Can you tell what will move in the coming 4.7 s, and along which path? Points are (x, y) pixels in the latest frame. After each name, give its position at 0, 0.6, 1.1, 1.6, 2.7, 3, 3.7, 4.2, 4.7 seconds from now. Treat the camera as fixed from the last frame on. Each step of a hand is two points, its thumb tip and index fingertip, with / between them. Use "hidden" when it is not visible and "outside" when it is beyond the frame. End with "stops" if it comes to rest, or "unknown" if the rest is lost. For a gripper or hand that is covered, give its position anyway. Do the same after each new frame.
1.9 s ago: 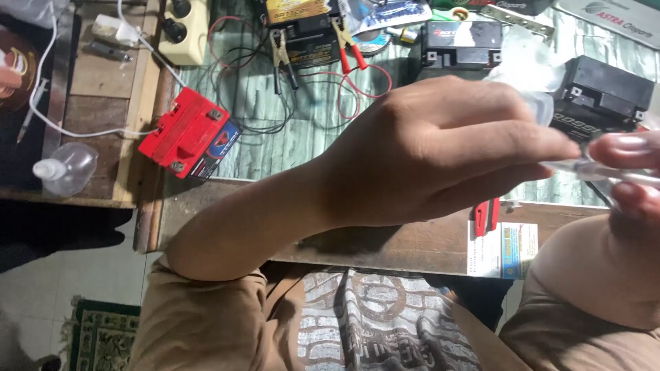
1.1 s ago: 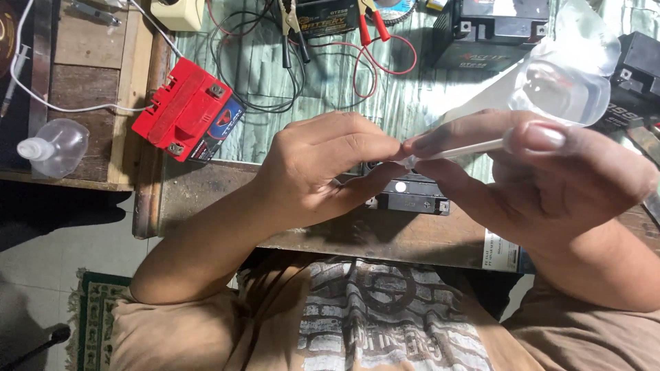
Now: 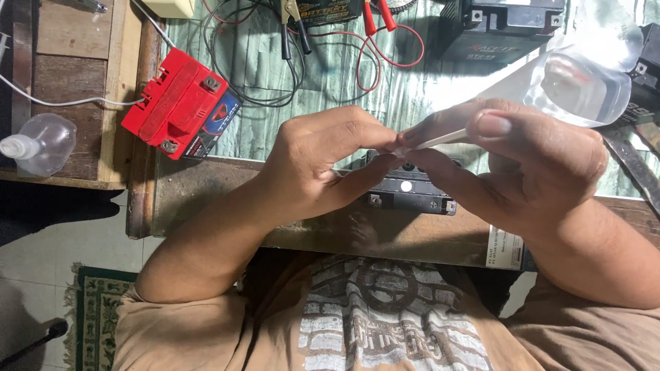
clear syringe with white plunger: (418, 146) (415, 144) (408, 143) (405, 145) (399, 150) (400, 150) (615, 160) outside outside
left hand: (398, 159)/(402, 144) (401, 157)/(407, 142) (393, 157)/(400, 144) (396, 156)/(396, 144) (397, 159)/(404, 140) (397, 156)/(405, 142) (638, 186)/outside outside outside
right hand: (410, 165)/(482, 120) (416, 159)/(461, 113) (405, 152)/(450, 122) (401, 155)/(435, 123) (398, 159)/(413, 149) (409, 157)/(410, 144) (618, 193)/(644, 184) outside outside

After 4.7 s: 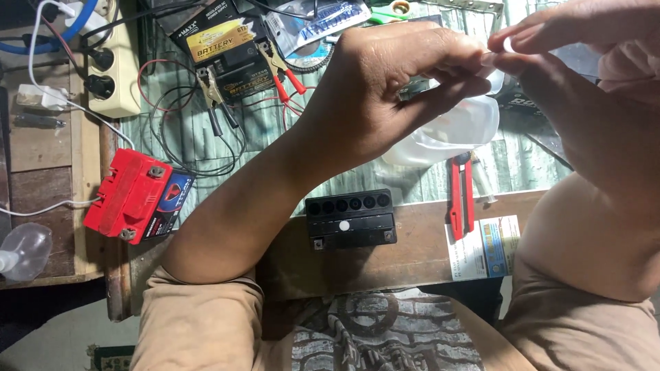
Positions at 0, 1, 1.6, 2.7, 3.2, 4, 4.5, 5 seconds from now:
clear syringe with white plunger: (489, 60) (491, 67) (496, 70) (515, 96) (560, 162) (370, 202) (356, 204) (344, 204)
left hand: (488, 94)/(485, 67) (488, 92)/(482, 75) (486, 95)/(475, 90) (490, 106)/(490, 94) (532, 151)/(550, 131) (344, 222)/(343, 204) (337, 220)/(335, 204) (336, 217)/(334, 204)
right hand: (503, 47)/(524, 47) (529, 32)/(555, 33) (569, 40)/(598, 28) unknown

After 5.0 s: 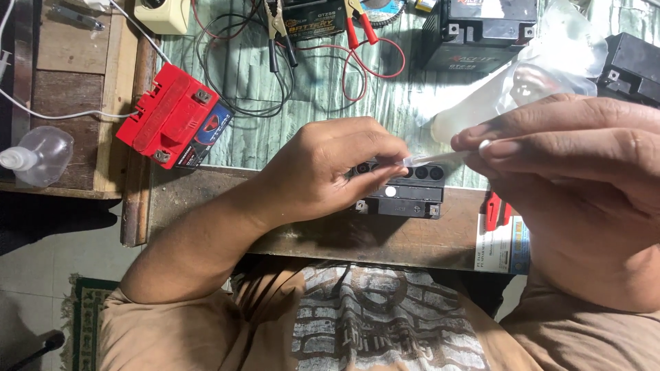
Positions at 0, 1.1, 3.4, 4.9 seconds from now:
clear syringe with white plunger: (423, 160) (408, 158) (652, 122) (608, 53)
left hand: (403, 175)/(408, 159) (401, 173)/(404, 162) outside (620, 65)/(620, 57)
right hand: (468, 152)/(499, 157) (428, 154)/(441, 147) (658, 120)/(645, 147) (637, 37)/outside

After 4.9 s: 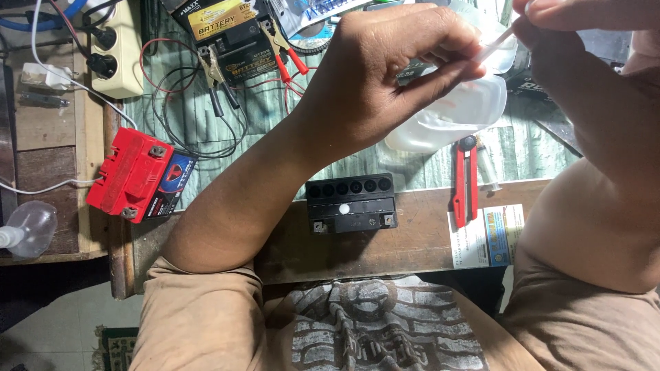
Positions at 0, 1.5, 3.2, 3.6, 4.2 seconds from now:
clear syringe with white plunger: (487, 52) (484, 58) (570, 111) (535, 111) (350, 172)
left hand: (482, 67)/(475, 61) (479, 80)/(457, 73) (521, 125)/(531, 95) (470, 138)/(479, 115) (339, 191)/(340, 172)
right hand: (524, 27)/(543, 22) (555, 12)/(580, 2) unknown

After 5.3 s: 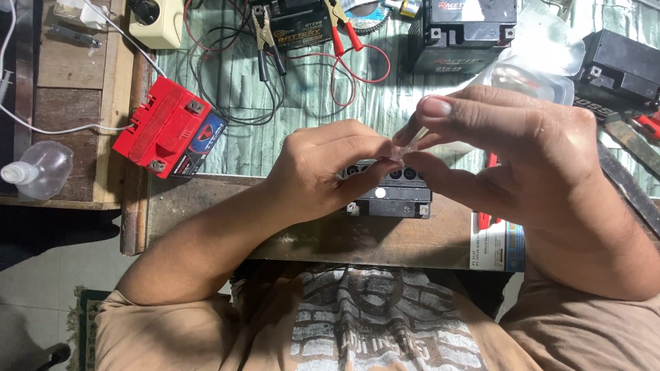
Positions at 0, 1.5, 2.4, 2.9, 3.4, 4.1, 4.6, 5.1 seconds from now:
clear syringe with white plunger: (403, 147) (398, 146) (391, 151) (404, 154) (629, 87) (593, 40) (575, 51) (577, 54)
left hand: (394, 166)/(397, 151) (395, 160)/(397, 150) (394, 161)/(396, 150) (403, 168)/(403, 153) (615, 106)/(632, 84) (580, 64)/(599, 36) (570, 58)/(580, 43) (568, 61)/(578, 49)
right hand: (402, 154)/(426, 99) (428, 135)/(412, 128) (423, 158)/(393, 144) (427, 159)/(403, 144) (592, 108)/(628, 89) (582, 43)/(616, 31) (599, 38)/(614, 33) (628, 34)/(627, 22)

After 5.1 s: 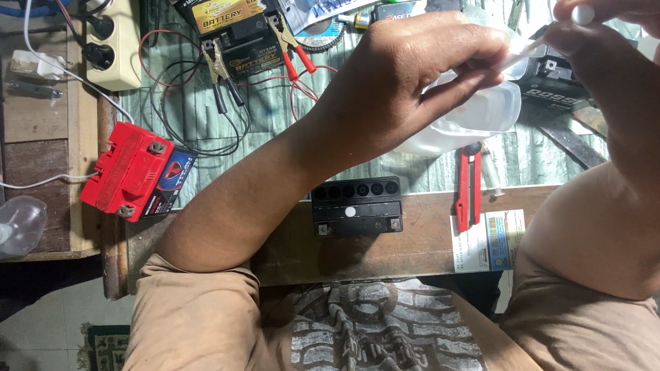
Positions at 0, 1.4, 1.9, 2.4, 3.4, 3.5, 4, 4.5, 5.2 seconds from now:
clear syringe with white plunger: (516, 57) (522, 65) (524, 68) (591, 82) (369, 171) (368, 169) (363, 168) (361, 168) (358, 172)
left hand: (497, 71)/(503, 59) (497, 86)/(501, 72) (499, 91)/(503, 69) (529, 103)/(550, 69) (357, 188)/(365, 170) (357, 187)/(363, 168) (357, 184)/(360, 165) (359, 184)/(362, 163) (363, 184)/(354, 174)
right hand: (567, 28)/(565, 16) (640, 46)/(627, 21) unknown

